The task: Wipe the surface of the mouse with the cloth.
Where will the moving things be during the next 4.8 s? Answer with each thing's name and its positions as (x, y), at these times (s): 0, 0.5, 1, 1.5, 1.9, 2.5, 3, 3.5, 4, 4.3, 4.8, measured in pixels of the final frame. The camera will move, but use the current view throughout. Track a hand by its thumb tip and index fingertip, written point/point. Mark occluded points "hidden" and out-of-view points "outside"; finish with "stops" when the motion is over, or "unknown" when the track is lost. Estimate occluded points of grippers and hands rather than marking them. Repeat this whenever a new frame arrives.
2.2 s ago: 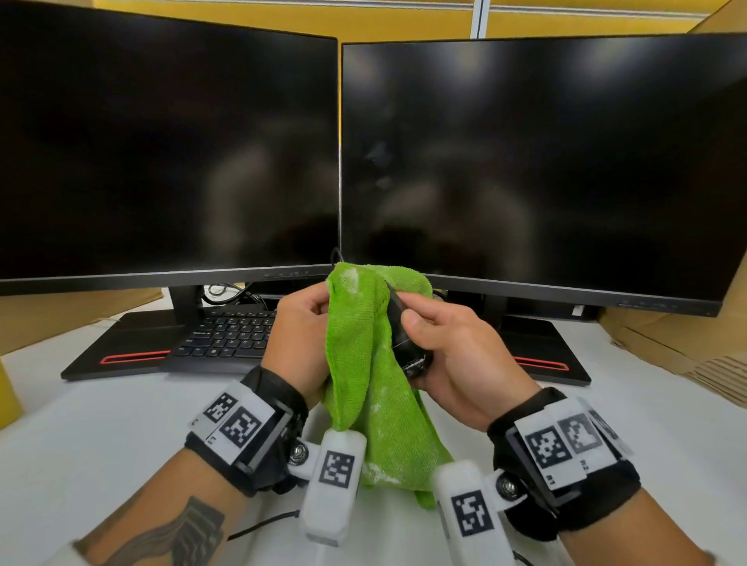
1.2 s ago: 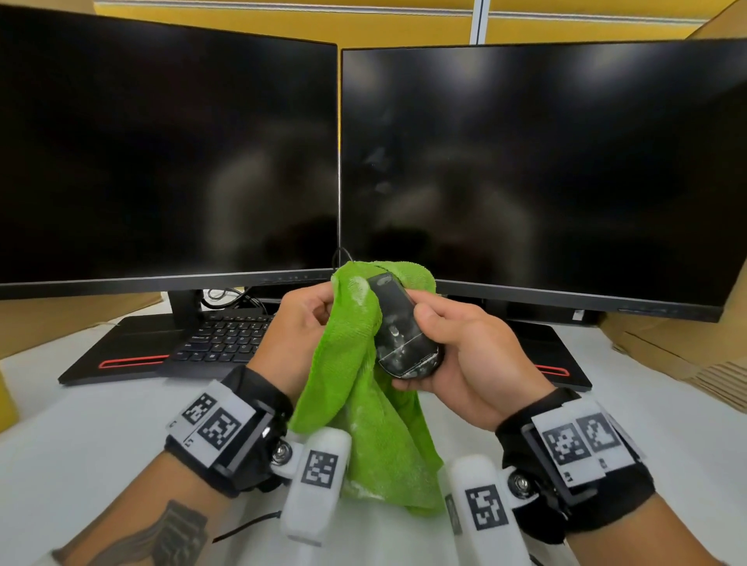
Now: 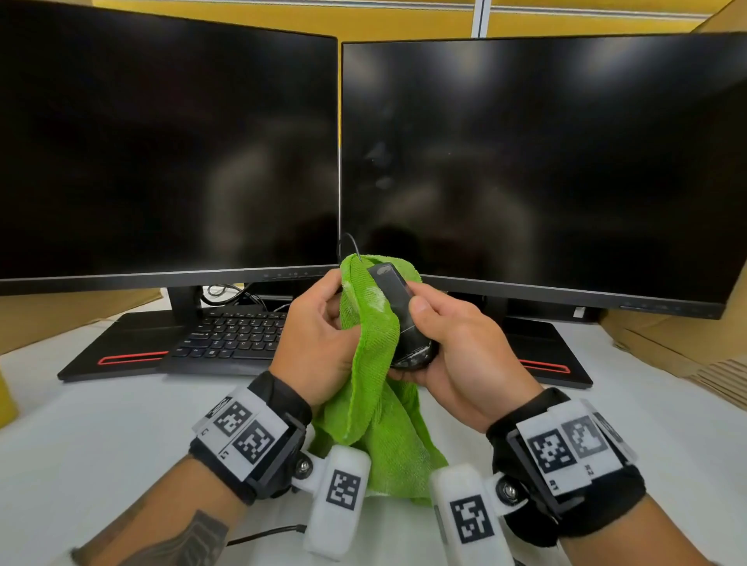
green cloth: (371, 379) (370, 379) (365, 373) (376, 374) (388, 382) (393, 382) (378, 386) (379, 381) (379, 374) (355, 362) (371, 357)
black wired mouse: (403, 317) (400, 318) (401, 316) (408, 327) (398, 292) (399, 286) (410, 302) (405, 299) (375, 285) (399, 332) (403, 322)
left hand: (393, 325)/(387, 277) (394, 328)/(386, 280) (380, 310)/(383, 280) (402, 316)/(388, 279) (418, 348)/(385, 274) (418, 337)/(382, 279) (400, 347)/(385, 263) (403, 334)/(385, 269) (395, 305)/(374, 289) (342, 262)/(356, 297) (368, 285)/(375, 275)
right hand: (414, 300)/(384, 283) (409, 304)/(381, 282) (413, 300)/(386, 281) (408, 307)/(373, 286) (408, 308)/(378, 285) (413, 301)/(382, 275) (430, 294)/(393, 272) (424, 295)/(386, 278) (403, 309)/(363, 285) (403, 305)/(368, 280) (401, 305)/(370, 274)

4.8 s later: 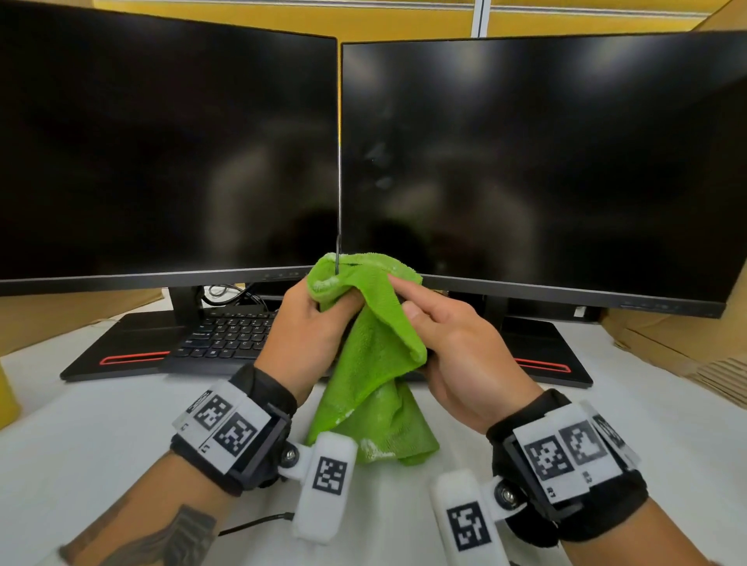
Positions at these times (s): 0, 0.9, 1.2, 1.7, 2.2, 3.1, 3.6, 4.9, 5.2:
green cloth: (371, 356) (363, 351) (356, 348) (334, 330) (356, 347) (394, 398) (398, 388) (393, 371) (392, 354)
black wired mouse: (403, 322) (411, 303) (409, 316) (412, 320) (416, 296) (397, 293) (400, 280) (405, 282) (413, 262)
left hand: (368, 284)/(375, 275) (371, 282)/(388, 287) (366, 284)/(369, 285) (318, 235)/(358, 257) (350, 301)/(371, 304) (420, 368)/(391, 267) (422, 333)/(422, 301) (414, 299)/(411, 279) (395, 272)/(403, 259)
right hand: (401, 304)/(370, 273) (441, 299)/(407, 260) (435, 308)/(399, 272) (444, 308)/(403, 282) (445, 286)/(410, 271) (428, 293)/(393, 276) (420, 277)/(409, 300) (419, 285)/(382, 291) (420, 274)/(380, 282)

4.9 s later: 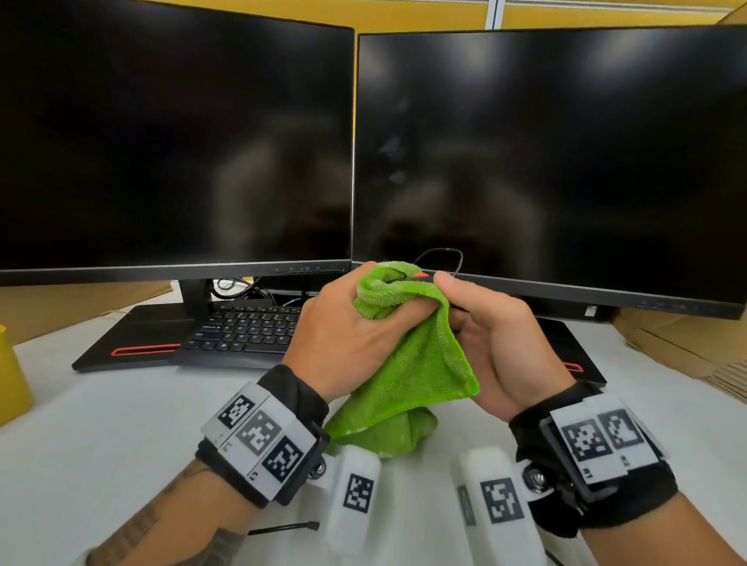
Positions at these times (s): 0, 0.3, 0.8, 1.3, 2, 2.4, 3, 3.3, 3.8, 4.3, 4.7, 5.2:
green cloth: (411, 368) (409, 350) (408, 366) (406, 368) (394, 373) (381, 362) (391, 361) (377, 358) (401, 377) (397, 349) (370, 351) (372, 352)
black wired mouse: (423, 278) (431, 258) (431, 289) (403, 282) (393, 285) (412, 303) (413, 303) (413, 303) (424, 293) (428, 283) (411, 295) (425, 291)
left hand: (434, 295)/(428, 275) (414, 267)/(420, 254) (408, 320)/(419, 264) (429, 297)/(416, 278) (425, 302)/(399, 293) (403, 276)/(394, 293) (415, 279)/(395, 297) (384, 273)/(390, 301) (434, 332)/(421, 269) (390, 268)/(404, 282) (351, 265)/(351, 299) (355, 258)/(372, 281)
right hand: (438, 281)/(398, 287) (439, 270)/(396, 278) (453, 282)/(449, 260) (430, 283)/(408, 271) (413, 337)/(398, 265) (409, 336)/(397, 267) (403, 326)/(399, 267) (406, 320)/(410, 269) (451, 292)/(445, 258) (438, 296)/(431, 263) (439, 296)/(433, 261) (464, 287)/(457, 260)

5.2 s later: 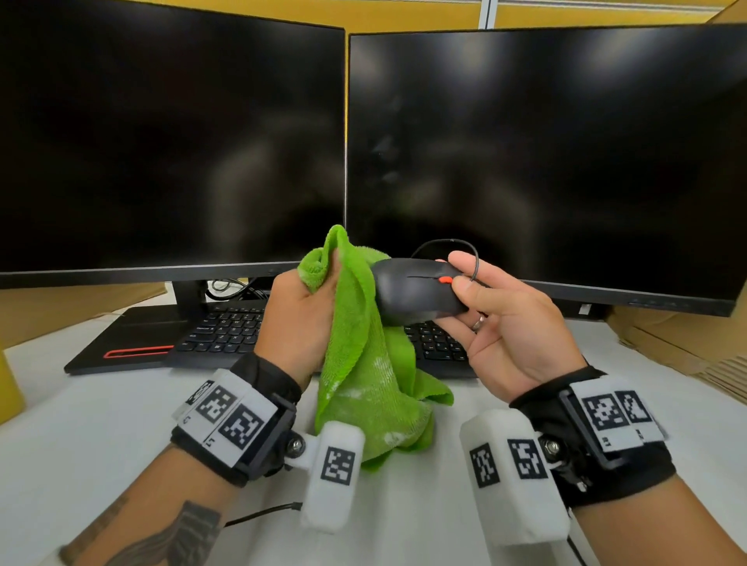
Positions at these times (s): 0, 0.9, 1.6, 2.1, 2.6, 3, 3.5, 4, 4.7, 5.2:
green cloth: (364, 352) (380, 368) (362, 369) (398, 384) (411, 405) (405, 374) (407, 349) (422, 362) (408, 362) (404, 378)
black wired mouse: (417, 291) (430, 290) (425, 287) (428, 307) (402, 311) (372, 283) (352, 274) (354, 275) (375, 287) (390, 273)
left hand: (347, 258)/(363, 281) (402, 332)/(411, 317) (358, 287)/(351, 293) (398, 341)/(408, 309) (425, 332)/(425, 330) (387, 295)/(400, 298) (370, 282)/(379, 280) (373, 282)/(381, 279) (362, 248)/(413, 279) (377, 269)/(419, 299)
right hand: (455, 286)/(449, 260) (451, 282)/(434, 253) (481, 261)/(456, 243) (475, 251)/(446, 265) (436, 271)/(423, 282) (413, 314)/(428, 337) (454, 300)/(441, 306) (422, 324)/(403, 322) (412, 308)/(400, 295) (389, 323)/(381, 319)

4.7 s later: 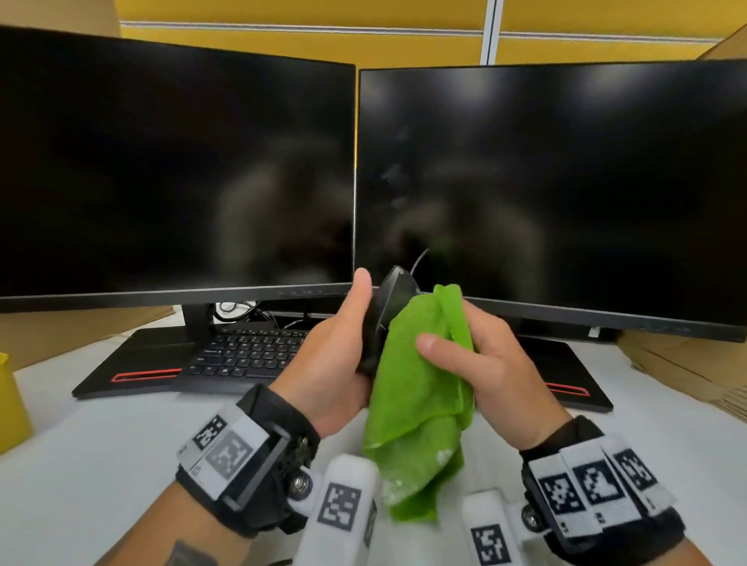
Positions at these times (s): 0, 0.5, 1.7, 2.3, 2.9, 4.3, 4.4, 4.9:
green cloth: (420, 391) (416, 407) (464, 403) (458, 403) (422, 386) (437, 412) (440, 409) (433, 383)
black wired mouse: (385, 313) (401, 299) (433, 376) (427, 369) (395, 318) (414, 325) (417, 326) (389, 312)
left hand: (373, 275)/(423, 305) (387, 295)/(429, 325) (443, 379)/(428, 325) (434, 378)/(421, 325) (412, 325)/(381, 289) (446, 377)/(395, 325) (444, 381)/(400, 318) (415, 362)/(380, 305)
right hand: (423, 336)/(411, 322) (401, 351)/(393, 346) (458, 322)/(447, 312) (464, 321)/(441, 324) (446, 310)/(427, 305) (445, 326)/(429, 313) (448, 325)/(436, 310) (455, 339)/(437, 277)

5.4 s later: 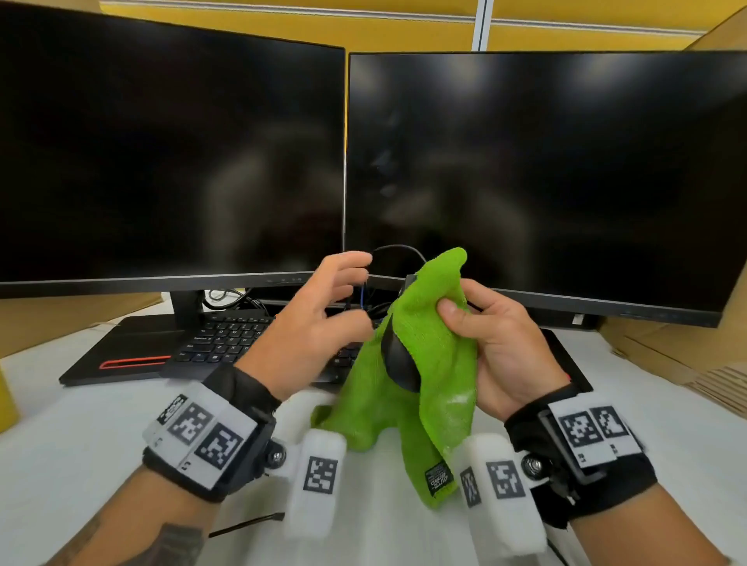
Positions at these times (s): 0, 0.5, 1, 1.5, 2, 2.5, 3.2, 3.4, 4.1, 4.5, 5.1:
green cloth: (432, 368) (443, 364) (395, 373) (419, 357) (383, 354) (404, 350) (401, 349) (405, 351) (407, 336) (406, 338) (398, 342)
black wired mouse: (399, 350) (425, 353) (432, 355) hidden hidden hidden hidden hidden hidden hidden (386, 371)
left hand: (375, 331)/(380, 265) (379, 316)/(389, 341) (360, 288)/(380, 325) (414, 330)/(406, 306) (364, 280)/(382, 327) (413, 315)/(402, 288) (385, 296)/(401, 308) (400, 310)/(411, 307) (388, 297)/(402, 291) (405, 305)/(406, 294) (372, 288)/(363, 296)
right hand: (440, 307)/(419, 281) (450, 306)/(426, 282) (450, 306)/(428, 288) (443, 314)/(425, 287) (399, 338)/(401, 281) (422, 338)/(414, 295) (415, 312)/(407, 295) (430, 310)/(423, 294) (424, 311)/(422, 292) (427, 307)/(412, 298) (400, 305)/(380, 282)

